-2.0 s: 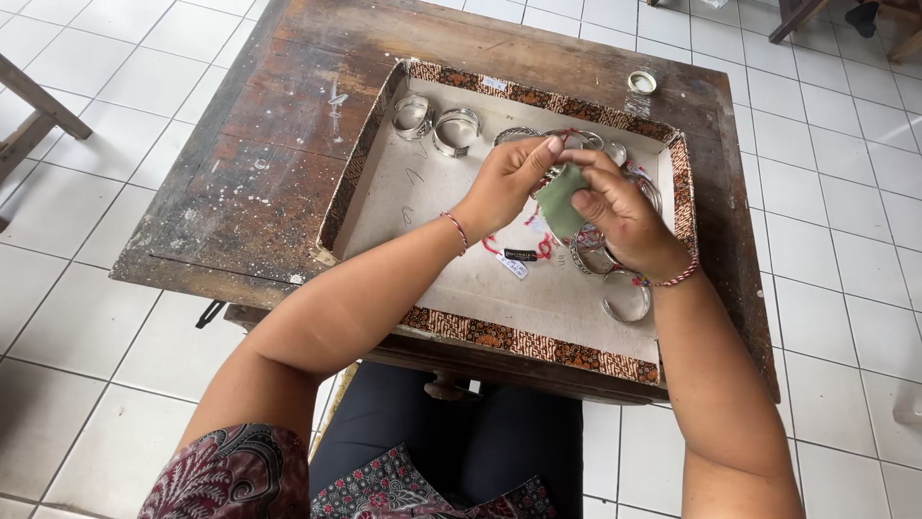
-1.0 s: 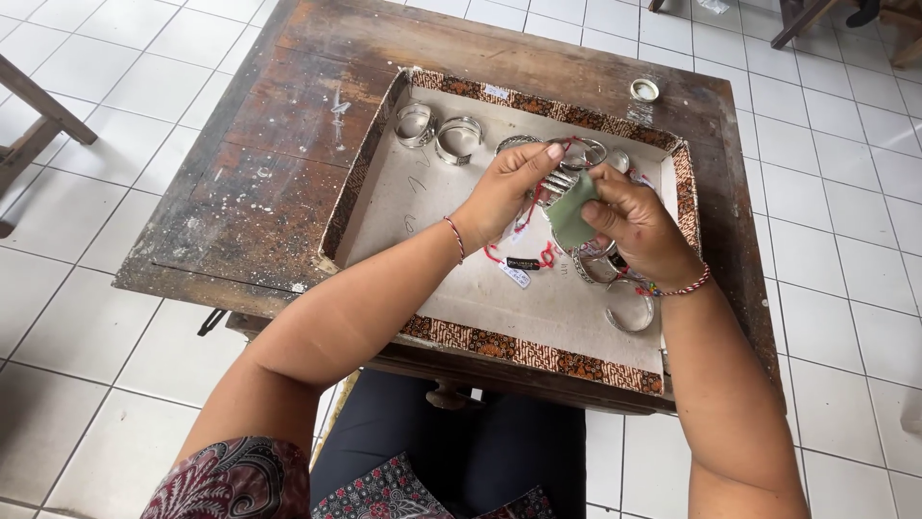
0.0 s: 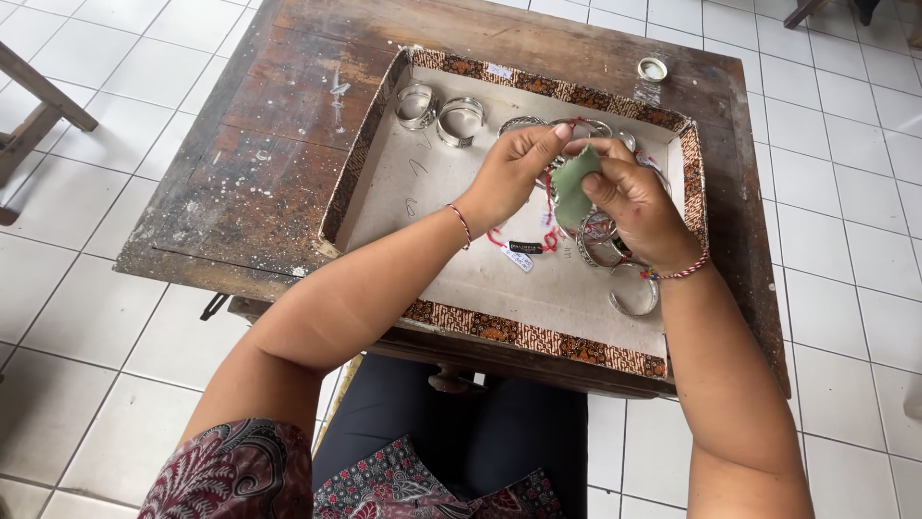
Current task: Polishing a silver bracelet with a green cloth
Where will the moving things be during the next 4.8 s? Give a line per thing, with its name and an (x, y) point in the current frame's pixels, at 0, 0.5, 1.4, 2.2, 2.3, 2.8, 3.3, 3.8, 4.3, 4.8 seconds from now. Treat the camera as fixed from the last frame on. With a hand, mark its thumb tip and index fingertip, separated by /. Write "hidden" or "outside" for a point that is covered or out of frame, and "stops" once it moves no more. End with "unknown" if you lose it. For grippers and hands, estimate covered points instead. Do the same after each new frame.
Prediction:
green polishing cloth: (572, 187) (568, 189) (567, 183) (566, 190) (569, 190) (568, 184) (565, 164) (563, 196) (560, 191) (567, 200)
left hand: (567, 123)/(564, 163) (564, 120)/(563, 166) (561, 121)/(583, 158) (565, 124)/(574, 166) (563, 123)/(574, 162) (563, 122)/(565, 160) (552, 111)/(565, 145) (574, 135)/(559, 165) (566, 134)/(533, 161) (576, 147)/(548, 177)
right hand: (583, 180)/(561, 180) (578, 185)/(558, 182) (583, 179)/(560, 152) (577, 170)/(555, 183) (582, 172)/(560, 185) (581, 167)/(555, 186) (572, 138)/(557, 169) (559, 172)/(544, 175) (563, 172)/(547, 177) (562, 173)/(544, 165)

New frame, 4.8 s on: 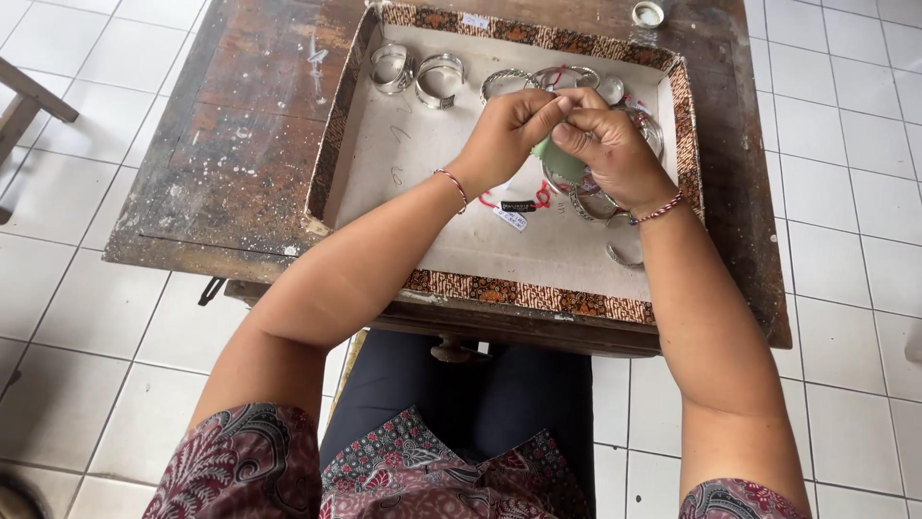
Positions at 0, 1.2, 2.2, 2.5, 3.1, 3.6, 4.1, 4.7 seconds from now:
green polishing cloth: (560, 159) (559, 131) (570, 124) (560, 135) (574, 119) (573, 119) (563, 139) (568, 136)
left hand: (568, 101)/(541, 135) (545, 79)/(548, 97) (544, 72)/(560, 80) (540, 74)/(555, 86) (557, 86)/(560, 89) (553, 84)/(562, 85) (563, 99)/(565, 92) (548, 84)/(556, 90)
right hand: (554, 129)/(536, 123) (563, 121)/(566, 140) (569, 116)/(570, 125) (556, 131)/(566, 134) (574, 101)/(580, 128) (577, 109)/(576, 120) (564, 121)/(569, 134) (564, 121)/(572, 129)

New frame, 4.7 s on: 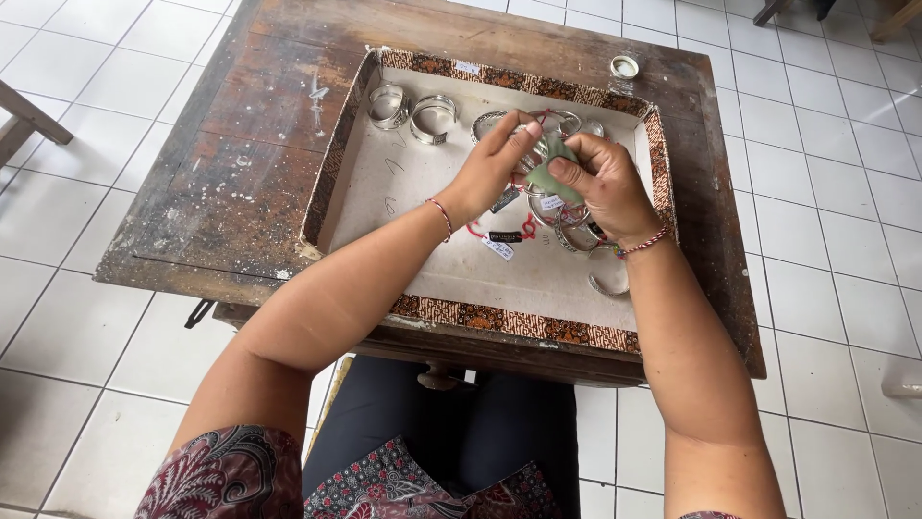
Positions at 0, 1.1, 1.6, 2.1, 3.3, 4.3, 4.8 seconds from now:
green polishing cloth: (553, 172) (553, 160) (553, 164) (555, 148) (542, 166) stops
ribbed silver cuff bracelet with tags: (533, 153) (531, 147) (531, 148) (529, 144) (527, 133) (528, 152) (529, 156)
left hand: (535, 125)/(542, 130) (529, 115)/(544, 126) (535, 116)/(541, 123) (528, 111)/(534, 121) (539, 123)/(538, 114) (536, 119)/(530, 116) (534, 120)/(540, 121)

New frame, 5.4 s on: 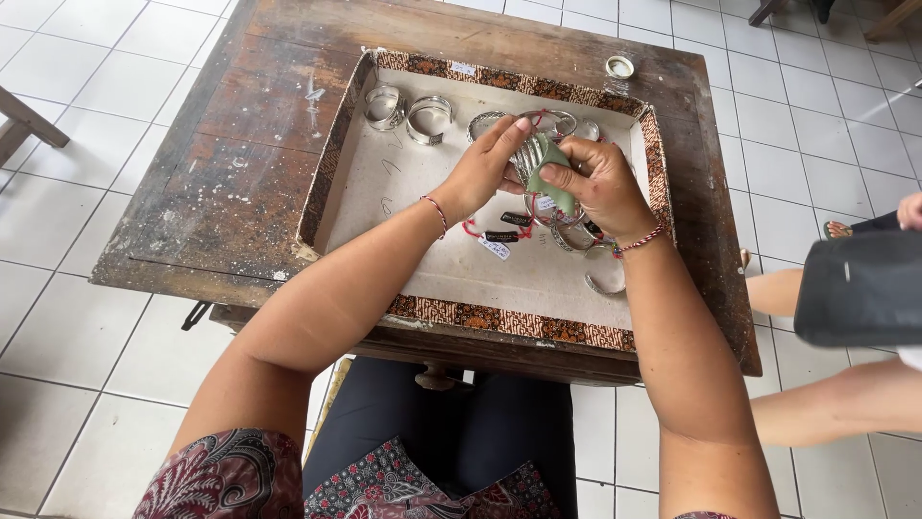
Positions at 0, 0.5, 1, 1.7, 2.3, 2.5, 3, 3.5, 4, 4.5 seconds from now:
green polishing cloth: (552, 173) (549, 162) (532, 177) (540, 175) (542, 177) (542, 178) (542, 178) (541, 179) (543, 178) (539, 168)
right hand: (540, 166)/(549, 177) (575, 130)/(553, 160) (538, 160)/(540, 165) (545, 157)/(547, 165) (540, 158)/(543, 159) (544, 157)/(545, 162) (543, 159)/(545, 163) (545, 159)/(547, 166) (542, 160)/(543, 157) (540, 162)/(541, 164)

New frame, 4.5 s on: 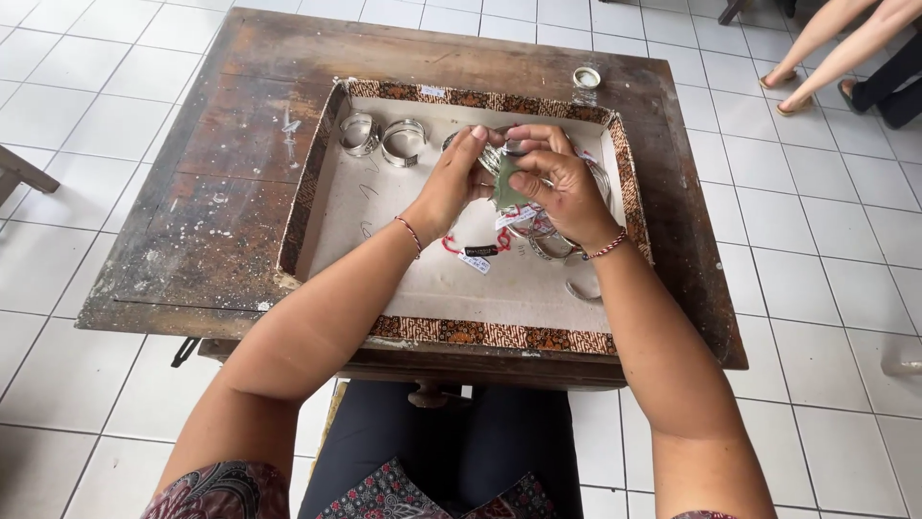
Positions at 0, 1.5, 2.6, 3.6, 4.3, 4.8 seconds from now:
green polishing cloth: (507, 185) (510, 191) (511, 194) (515, 181) (527, 177) (527, 180)
left hand: (479, 131)/(497, 136) (489, 134)/(503, 141) (493, 141)/(498, 140) stops
right hand: (507, 178)/(509, 180) (508, 176)/(514, 186) (502, 185)/(511, 195) (512, 171)/(517, 180) (529, 152)/(529, 167) (525, 159)/(530, 177)

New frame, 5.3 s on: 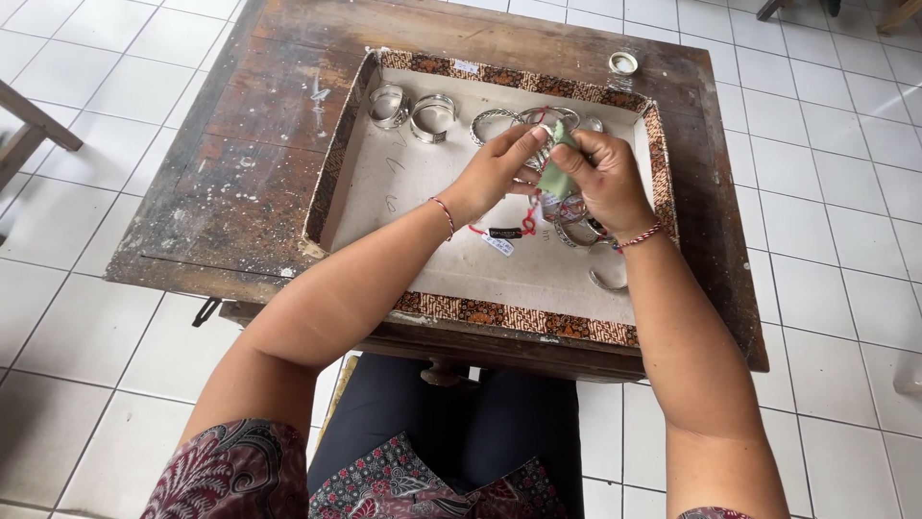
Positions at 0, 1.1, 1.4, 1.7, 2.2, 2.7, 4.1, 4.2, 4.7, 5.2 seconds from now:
left hand: (544, 128)/(546, 131) (544, 125)/(549, 140) (530, 112)/(540, 122) (535, 112)/(546, 129) (534, 112)/(543, 118) (536, 117)/(546, 120) (525, 116)/(541, 124) (521, 110)/(541, 119) (524, 108)/(545, 114) (533, 115)/(542, 123)
right hand: (557, 144)/(562, 166) (559, 136)/(557, 158) (541, 165)/(552, 166) (548, 157)/(557, 169) (549, 154)/(554, 170) (543, 164)/(547, 179) (545, 151)/(548, 177) (546, 154)/(551, 169) (546, 156)/(551, 168) (546, 156)/(562, 174)

